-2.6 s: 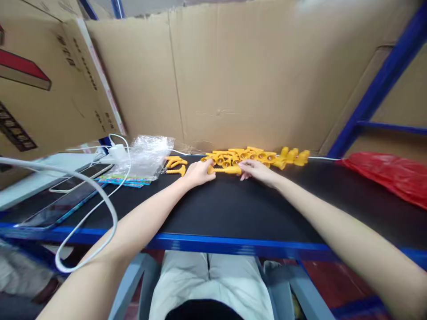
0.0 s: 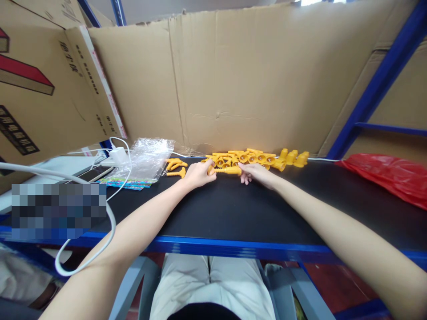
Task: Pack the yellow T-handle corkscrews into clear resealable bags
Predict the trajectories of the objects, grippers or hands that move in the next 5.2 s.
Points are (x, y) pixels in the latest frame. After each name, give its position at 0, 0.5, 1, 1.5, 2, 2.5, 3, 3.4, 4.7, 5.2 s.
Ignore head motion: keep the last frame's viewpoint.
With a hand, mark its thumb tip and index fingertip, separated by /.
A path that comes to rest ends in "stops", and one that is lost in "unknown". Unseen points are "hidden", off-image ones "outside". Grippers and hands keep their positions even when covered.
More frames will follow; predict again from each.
yellow T-handle corkscrew with sleeve: (225, 171) (225, 170) (225, 170) (224, 169) (224, 169) (228, 144) (222, 153) hidden hidden hidden
yellow T-handle corkscrew: (177, 173) (177, 173) (177, 173) (177, 173) (177, 173) (183, 175) (184, 176) hidden (195, 177) (206, 175)
yellow bell-shaped corkscrew sleeve: (291, 158) (291, 158) (291, 158) (291, 158) (291, 158) (291, 158) (291, 158) (291, 158) (286, 172) (242, 173)
left hand: (213, 174)/(214, 167) (213, 174)/(214, 166) (214, 174)/(214, 166) (212, 173)/(212, 165) (212, 173)/(212, 165) (191, 163)/(191, 157) (183, 176)/(188, 170) (184, 177)/(189, 170) (191, 176)/(198, 173) (203, 176)/(202, 173)
right hand: (238, 164)/(242, 177) (238, 162)/(241, 177) (239, 162)/(241, 177) (237, 167)/(235, 171) (236, 174)/(234, 166) (241, 151)/(239, 140) (229, 157)/(226, 157) (240, 155)/(229, 147) (292, 162)/(292, 164) (254, 169)/(242, 171)

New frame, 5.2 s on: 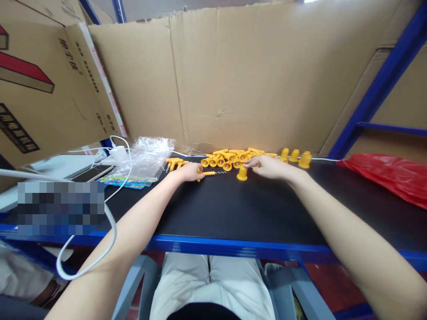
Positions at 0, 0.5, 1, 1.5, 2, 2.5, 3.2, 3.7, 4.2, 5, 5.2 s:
yellow T-handle corkscrew: (207, 174) (208, 174) (208, 173) (213, 173) (214, 173) (215, 171) stops
yellow bell-shaped corkscrew sleeve: (243, 172) (238, 171) (236, 172) (232, 171) (232, 172) (231, 171) (232, 169) (234, 169) (234, 170) stops
left hand: (204, 176)/(202, 173) (205, 176)/(203, 173) (205, 176)/(203, 172) (212, 178)/(210, 174) (212, 177)/(211, 171) (210, 175)/(211, 167) stops
right hand: (255, 169)/(243, 170) (238, 175)/(240, 171) (240, 175)/(236, 170) (233, 175)/(232, 167) (233, 174)/(233, 165) (238, 172)/(238, 170) (238, 168)/(238, 172) (240, 162)/(241, 171) (237, 163)/(240, 176) (236, 172)/(233, 165) (236, 174)/(234, 165)

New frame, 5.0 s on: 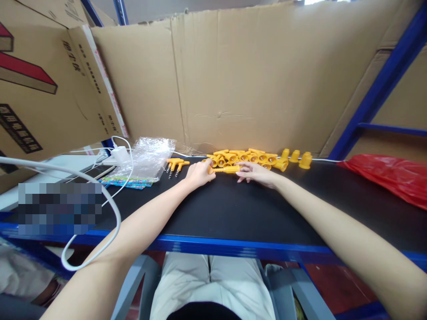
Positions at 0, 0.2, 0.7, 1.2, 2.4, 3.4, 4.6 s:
yellow T-handle corkscrew: (217, 170) (217, 170) (217, 169) (216, 169) (217, 168) (218, 156) (217, 151)
yellow bell-shaped corkscrew sleeve: (232, 169) (232, 169) (232, 169) (231, 169) (232, 168) (237, 158) (227, 154)
left hand: (213, 174)/(212, 166) (213, 174)/(212, 166) (212, 174)/(212, 166) (212, 174)/(212, 166) (212, 173)/(212, 165) (204, 161)/(204, 151) (182, 167)/(185, 164)
right hand: (236, 173)/(234, 166) (237, 174)/(234, 165) (237, 174)/(235, 167) (237, 173)/(235, 166) (237, 171)/(235, 165) (241, 163)/(243, 157) (223, 157)/(222, 156)

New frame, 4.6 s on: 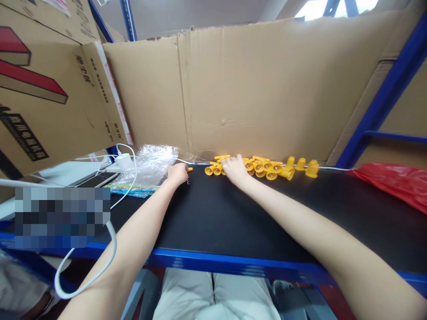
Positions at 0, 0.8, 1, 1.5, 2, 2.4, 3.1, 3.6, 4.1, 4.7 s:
left hand: (185, 174)/(188, 171) (190, 179)/(193, 175) (191, 180)/(194, 177) (188, 174)/(191, 172) (185, 175)/(188, 170) (185, 176)/(188, 172) (182, 174)/(186, 172) (193, 177)/(198, 172) (188, 177)/(189, 173) (186, 177)/(189, 173)
right hand: (226, 165)/(225, 164) (287, 148)/(282, 142) (312, 160)/(308, 152) (305, 175)/(310, 163) (309, 171)/(324, 162) (302, 176)/(312, 174) (300, 178)/(310, 175) (301, 177)/(310, 175) (300, 177)/(310, 174) (304, 172)/(311, 169)

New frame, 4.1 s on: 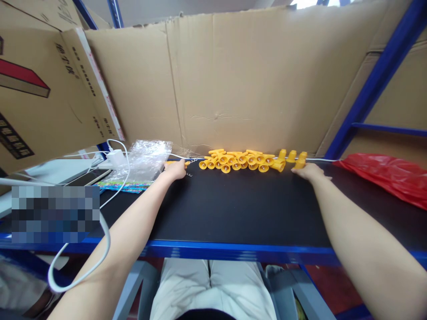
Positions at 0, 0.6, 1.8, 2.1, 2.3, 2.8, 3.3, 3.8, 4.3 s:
yellow T-handle corkscrew: (182, 164) (185, 166) (201, 174) (202, 172) (203, 172) (205, 172) (211, 173) stops
yellow bell-shaped corkscrew sleeve: (301, 162) (301, 159) (229, 169) (231, 173) (230, 173) (229, 172) stops
left hand: (182, 172)/(184, 168) (180, 172)/(183, 168) (196, 177)/(194, 175) (196, 176)/(196, 173) (198, 176)/(198, 172) (200, 176)/(200, 172) (207, 176)/(208, 172) stops
right hand: (291, 168)/(300, 166) (294, 164)/(301, 161) (229, 176)/(232, 176) (233, 177)/(230, 174) (231, 177)/(228, 172) (230, 176)/(228, 171) (229, 176)/(223, 169) (229, 177)/(228, 167) (230, 164)/(233, 172)

